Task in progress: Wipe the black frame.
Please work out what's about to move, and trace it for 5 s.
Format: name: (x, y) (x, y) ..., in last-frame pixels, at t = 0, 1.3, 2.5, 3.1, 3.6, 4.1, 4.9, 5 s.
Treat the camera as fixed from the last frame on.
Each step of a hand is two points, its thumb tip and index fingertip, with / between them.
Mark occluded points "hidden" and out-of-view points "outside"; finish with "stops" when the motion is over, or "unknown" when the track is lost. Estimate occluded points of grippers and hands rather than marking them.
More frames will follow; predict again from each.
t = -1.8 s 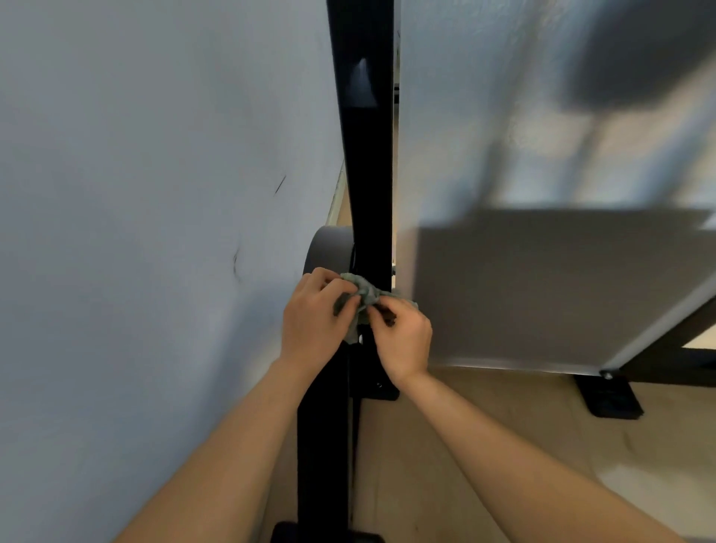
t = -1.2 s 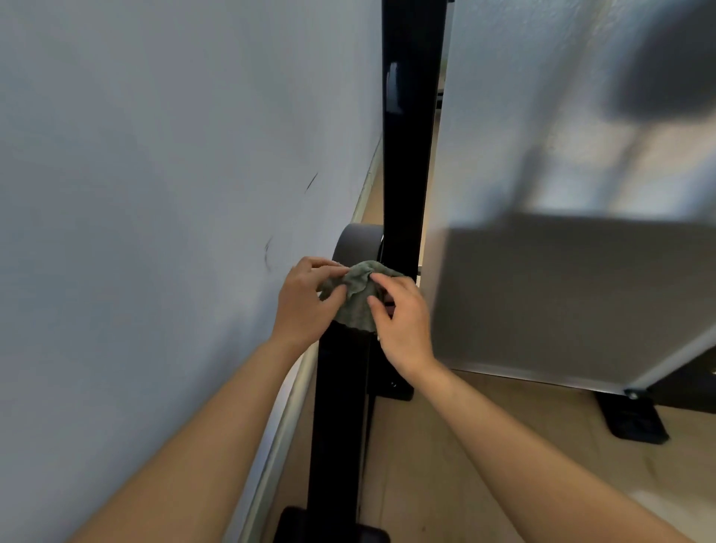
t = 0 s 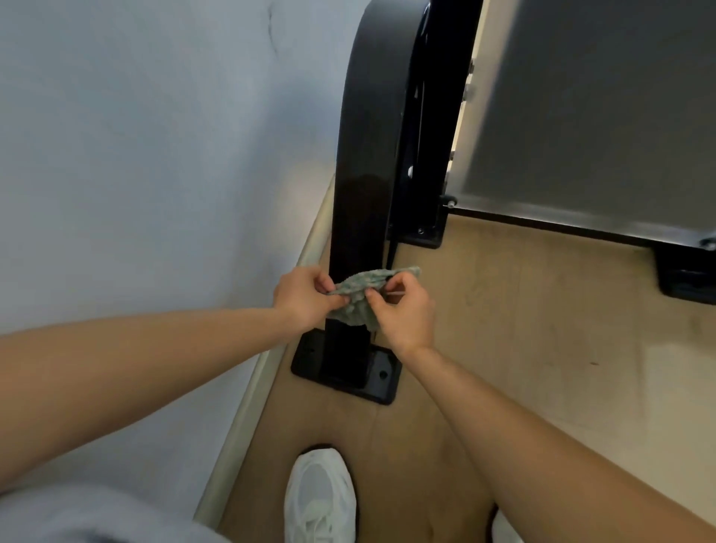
gray-green cleaning cloth: (360, 294) (372, 167) (330, 162) (328, 184) (327, 266) (320, 333) (328, 141) (334, 111)
left hand: (349, 298)/(332, 293) (351, 154)/(343, 152) (335, 124)/(338, 127) (329, 150)/(339, 153) (334, 248)/(333, 239) (322, 321)/(330, 305) (342, 162)/(339, 138) (341, 129)/(342, 104)
right hand: (368, 291)/(385, 293) (388, 155)/(402, 132) (397, 165)/(398, 103) (387, 159)/(413, 112) (388, 163)/(413, 115) (386, 161)/(414, 114) (383, 163)/(409, 110) (385, 159)/(409, 107)

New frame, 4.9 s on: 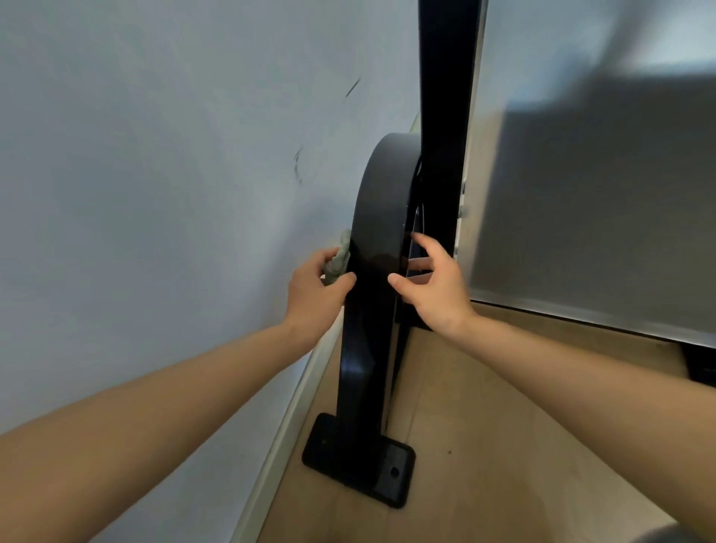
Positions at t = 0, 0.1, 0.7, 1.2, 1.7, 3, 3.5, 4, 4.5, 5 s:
gray-green cleaning cloth: (339, 257) (344, 237) (433, 155) (414, 151) (425, 213) (405, 382) (400, 388) (402, 369) (410, 322) (406, 348)
left hand: (351, 274)/(349, 254) (349, 251)/(351, 231) (382, 214)/(393, 193) (407, 269)/(395, 203) (405, 267)/(394, 205) (390, 258)/(391, 208) stops
right hand: (387, 275)/(410, 230) (389, 273)/(410, 228) (435, 179)/(440, 142) (446, 150)/(425, 132) (447, 221)/(432, 209) (404, 374)/(386, 355) (408, 393)/(388, 355) (415, 325)/(389, 339) (425, 273)/(400, 293) (405, 306)/(382, 322)

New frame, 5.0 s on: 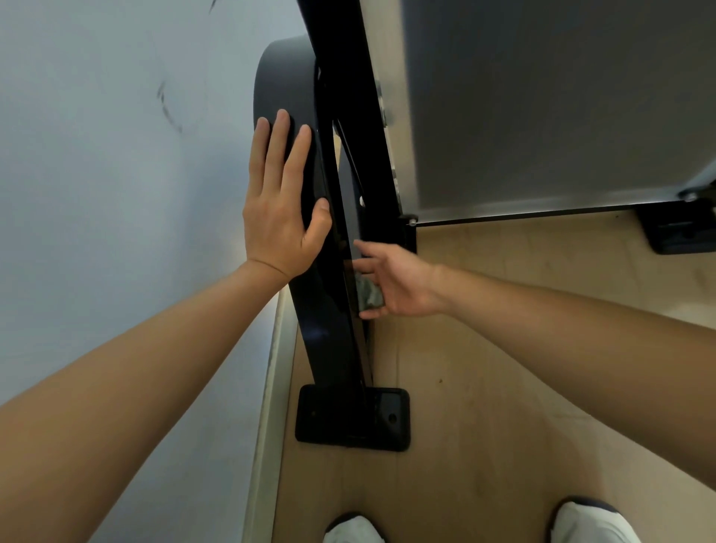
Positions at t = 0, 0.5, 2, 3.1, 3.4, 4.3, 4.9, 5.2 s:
gray-green cleaning cloth: (368, 292) (377, 319) (376, 180) (380, 185) (378, 215) (362, 245) (357, 240) (363, 268)
right hand: (354, 247)/(335, 272) (372, 267)/(352, 298) (385, 230)/(360, 196) (372, 243)/(362, 196) (393, 257)/(368, 226) (381, 281)/(357, 259) (373, 273)/(355, 247) (388, 298)/(356, 287)

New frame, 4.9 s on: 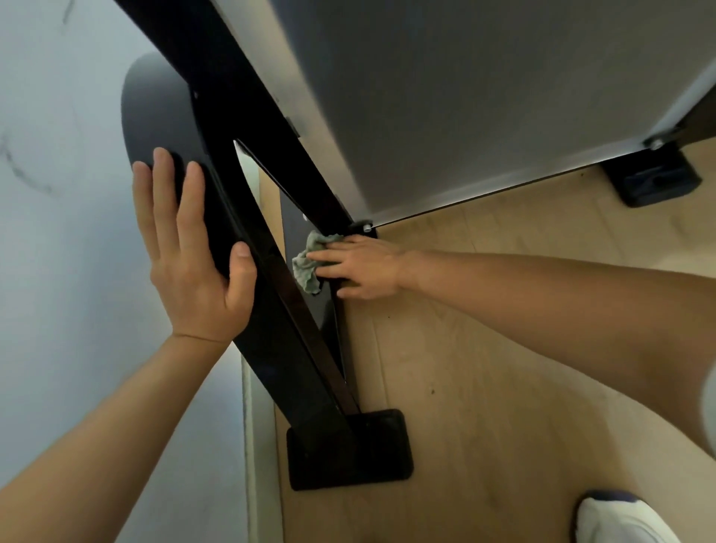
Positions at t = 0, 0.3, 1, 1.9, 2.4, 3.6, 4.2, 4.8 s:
gray-green cleaning cloth: (312, 260) (324, 291) (328, 304) (353, 366) (349, 310) (216, 197) (144, 132) (221, 244)
left hand: (237, 225)/(189, 166) (236, 227)/(190, 170) (235, 226)/(189, 168) (238, 235)/(193, 169) (236, 235)/(190, 169) (204, 244)/(178, 184) (189, 255)/(154, 234) (211, 278)/(197, 273)
right hand: (337, 293)/(312, 267) (358, 318)/(321, 313) (358, 357)/(325, 327) (351, 348)/(342, 350) (355, 271)/(345, 291) (231, 210)/(194, 168) (200, 178)/(131, 130) (280, 266)/(251, 288)

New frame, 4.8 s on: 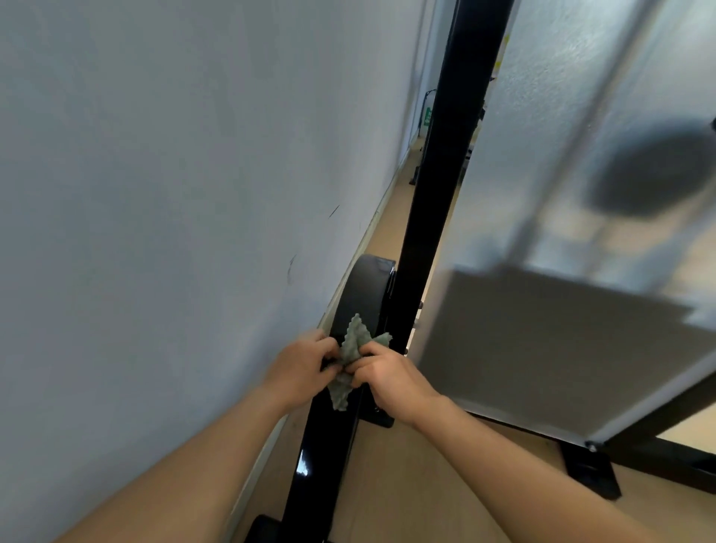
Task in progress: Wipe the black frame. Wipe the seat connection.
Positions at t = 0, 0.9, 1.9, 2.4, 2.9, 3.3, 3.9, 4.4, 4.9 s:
gray-green cleaning cloth: (354, 356) (418, 191) hidden hidden hidden hidden hidden hidden hidden
left hand: (338, 369)/(333, 363) (412, 191)/(407, 163) outside unknown
right hand: (373, 385)/(352, 387) (435, 194)/(433, 179) unknown

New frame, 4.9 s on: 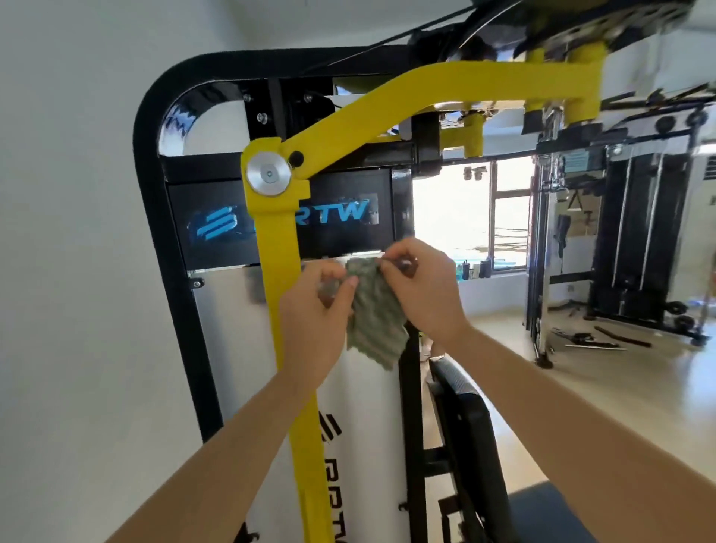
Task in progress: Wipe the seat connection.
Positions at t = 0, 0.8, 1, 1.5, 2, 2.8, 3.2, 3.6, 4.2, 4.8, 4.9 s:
gray-green cleaning cloth: (375, 310) (408, 219) (403, 197) (402, 228) (408, 266) (407, 356) (409, 390) (409, 417) (414, 459) (420, 475) (422, 467)
left hand: (351, 275)/(347, 275) (400, 225)/(393, 207) (393, 209)/(390, 187) (392, 233)/(389, 221) (408, 282)/(401, 268) (405, 365)/(403, 365) (404, 391)/(401, 393) (406, 417)/(402, 417) (404, 453)/(405, 456) (416, 479)/(415, 479) (415, 470)/(417, 469)
right hand: (385, 263)/(384, 262) (425, 221)/(416, 207) (413, 201)/(410, 186) (410, 225)/(409, 217) (422, 273)/(415, 272) (416, 360)/(414, 352) (417, 387)/(416, 383) (423, 418)/(418, 406) (423, 457)/(423, 443) (428, 479)/(424, 473) (430, 468)/(425, 462)

